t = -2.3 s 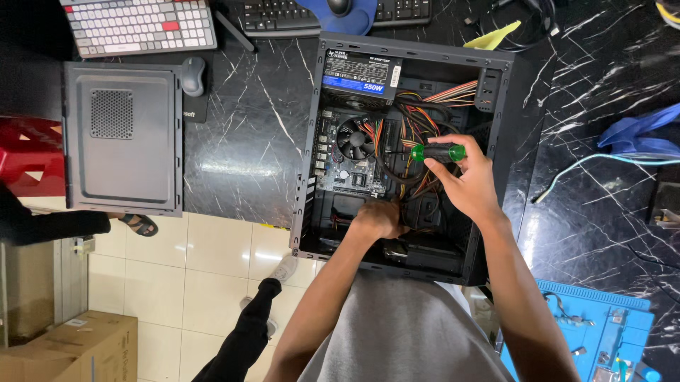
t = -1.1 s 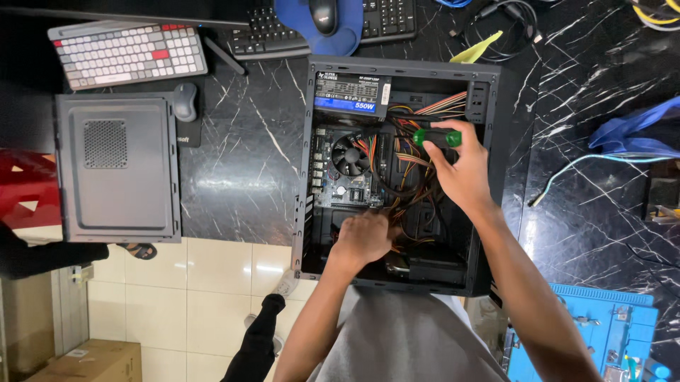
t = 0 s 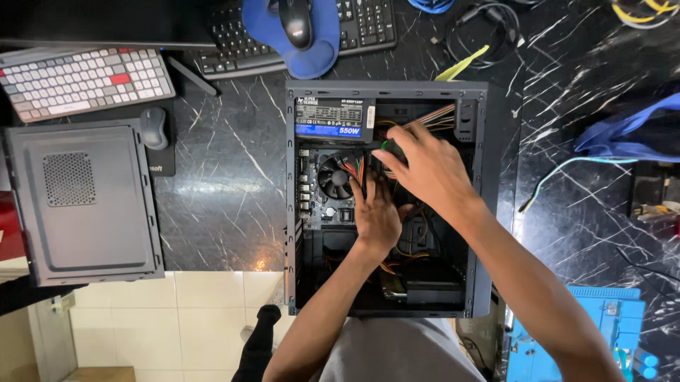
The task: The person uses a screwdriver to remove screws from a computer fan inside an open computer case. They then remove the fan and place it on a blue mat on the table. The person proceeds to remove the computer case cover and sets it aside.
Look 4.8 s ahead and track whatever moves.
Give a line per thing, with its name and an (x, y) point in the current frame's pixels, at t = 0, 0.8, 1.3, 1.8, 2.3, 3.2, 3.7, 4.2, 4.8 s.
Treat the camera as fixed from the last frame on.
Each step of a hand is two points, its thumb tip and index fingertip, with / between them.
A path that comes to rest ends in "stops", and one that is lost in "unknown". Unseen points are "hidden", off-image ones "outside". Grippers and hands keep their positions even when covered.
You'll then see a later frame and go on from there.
green and black screwdriver: (391, 150) (395, 145) (405, 148) (404, 155) (404, 154) (402, 150) (399, 153) (399, 151) (415, 158)
left hand: (413, 208)/(383, 182) (412, 206)/(382, 185) (379, 176)/(377, 167) (373, 169)/(376, 156) (371, 156)/(376, 153) (374, 156)/(379, 158) (376, 153)/(380, 157) (378, 153)/(381, 158) (382, 153)/(386, 153)
right hand: (380, 152)/(389, 138) (380, 155)/(390, 137) (398, 144)/(396, 139) (396, 162)/(394, 149) (394, 151)/(404, 149) (401, 155)/(395, 139) (399, 140)/(396, 137) (394, 148)/(393, 134) (411, 160)/(410, 145)

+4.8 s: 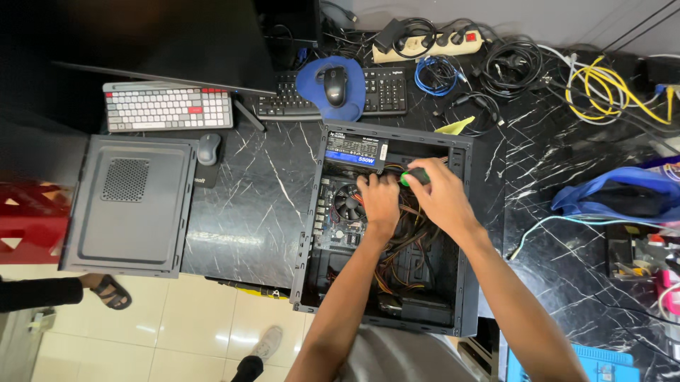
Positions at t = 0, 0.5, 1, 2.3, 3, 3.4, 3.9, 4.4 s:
green and black screwdriver: (412, 177) (510, 219) outside outside (521, 353) (412, 226) (346, 172) (338, 170)
small metal screw: hidden hidden (537, 337) outside hidden hidden hidden hidden
left hand: (388, 185)/(391, 185) (428, 202)/(439, 179) (531, 341)/(565, 335) outside (467, 280)/(482, 269) (388, 215)/(371, 202) (369, 224)/(339, 196) (365, 231)/(329, 194)
right hand: (409, 178)/(410, 168) (513, 219)/(522, 213) outside outside (543, 372)/(558, 375) (415, 227)/(434, 219) (343, 179)/(346, 163) (334, 174)/(334, 162)

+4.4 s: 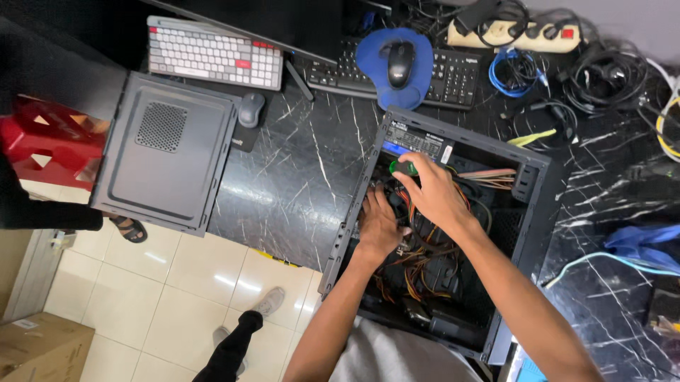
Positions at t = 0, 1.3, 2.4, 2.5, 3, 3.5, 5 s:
green and black screwdriver: (403, 168) (399, 168) (397, 169) (398, 169) (388, 166) (384, 170) (383, 178)
left hand: (409, 232)/(379, 186) (407, 216)/(378, 183) (407, 215)/(378, 182) (407, 215)/(377, 182) (409, 208)/(376, 181) (389, 179)/(381, 168) (395, 181)/(382, 175)
right hand: (398, 172)/(399, 158) (392, 172)/(393, 160) (391, 172)/(391, 161) (390, 173)/(391, 161) (374, 167)/(392, 151) (380, 166)/(386, 156) (381, 184)/(381, 168)

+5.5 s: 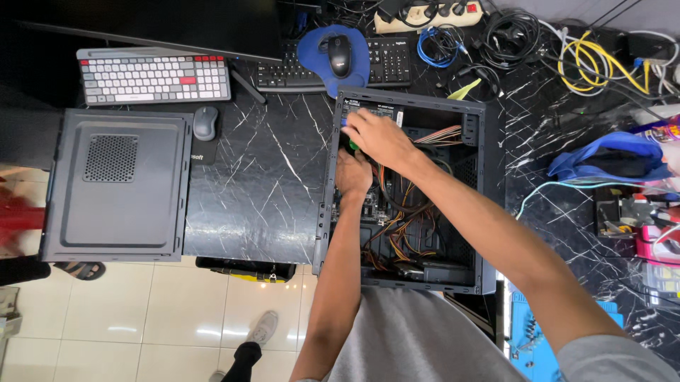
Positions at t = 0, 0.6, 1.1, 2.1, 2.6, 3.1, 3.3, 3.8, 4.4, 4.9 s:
right hand: (345, 134)/(350, 130) (340, 135)/(349, 128) (353, 151)/(350, 139) (349, 149)/(346, 136) (336, 139)/(351, 130) (339, 147)/(341, 135) (331, 146)/(343, 131) (349, 149)/(349, 136) (347, 151)/(349, 138) (345, 136)/(346, 129)

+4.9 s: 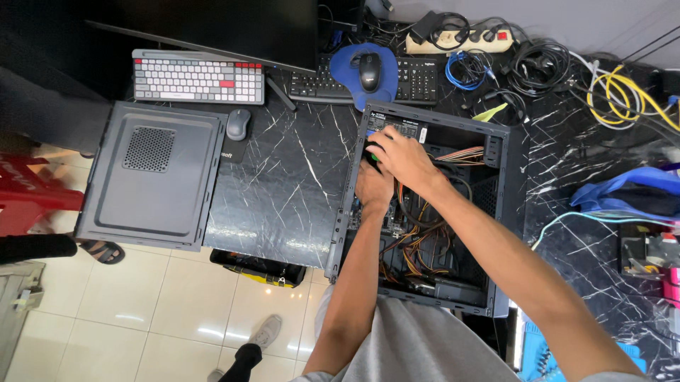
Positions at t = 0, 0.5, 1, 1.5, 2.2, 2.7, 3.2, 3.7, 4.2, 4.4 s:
right hand: (369, 146)/(371, 140) (373, 158)/(372, 139) (371, 143)/(377, 142) (374, 153)/(372, 145) (369, 159)/(366, 146) (373, 163)/(371, 144) (375, 162)/(372, 148) (376, 164)/(371, 152) (374, 162)/(370, 150) (380, 161)/(377, 148)

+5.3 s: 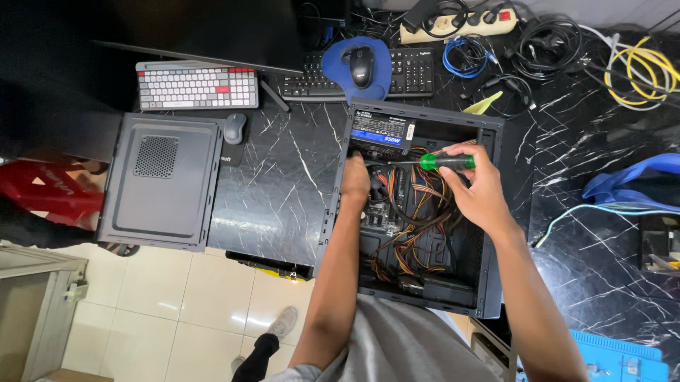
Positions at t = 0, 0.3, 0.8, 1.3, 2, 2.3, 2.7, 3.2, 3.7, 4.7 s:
green and black screwdriver: (438, 161) (439, 161) (438, 160) (436, 165) (437, 160) (433, 158) (427, 159) (408, 154) (398, 151) (384, 158)
left hand: (357, 163)/(356, 160) (356, 158)/(360, 165) (360, 163)/(360, 163) (356, 155)/(360, 161) (370, 180)/(365, 162) (380, 204)/(370, 159) (376, 200)/(369, 163) (382, 202)/(369, 163) (398, 188)/(382, 163) (388, 207)/(369, 179)
right hand: (443, 167)/(450, 154) (445, 166)/(451, 155) (442, 165)/(448, 152) (438, 171)/(444, 158) (439, 167)/(447, 153) (436, 164)/(444, 152) (431, 165)/(440, 152) (413, 159)/(421, 147) (403, 155)/(409, 143) (385, 164)/(387, 152)

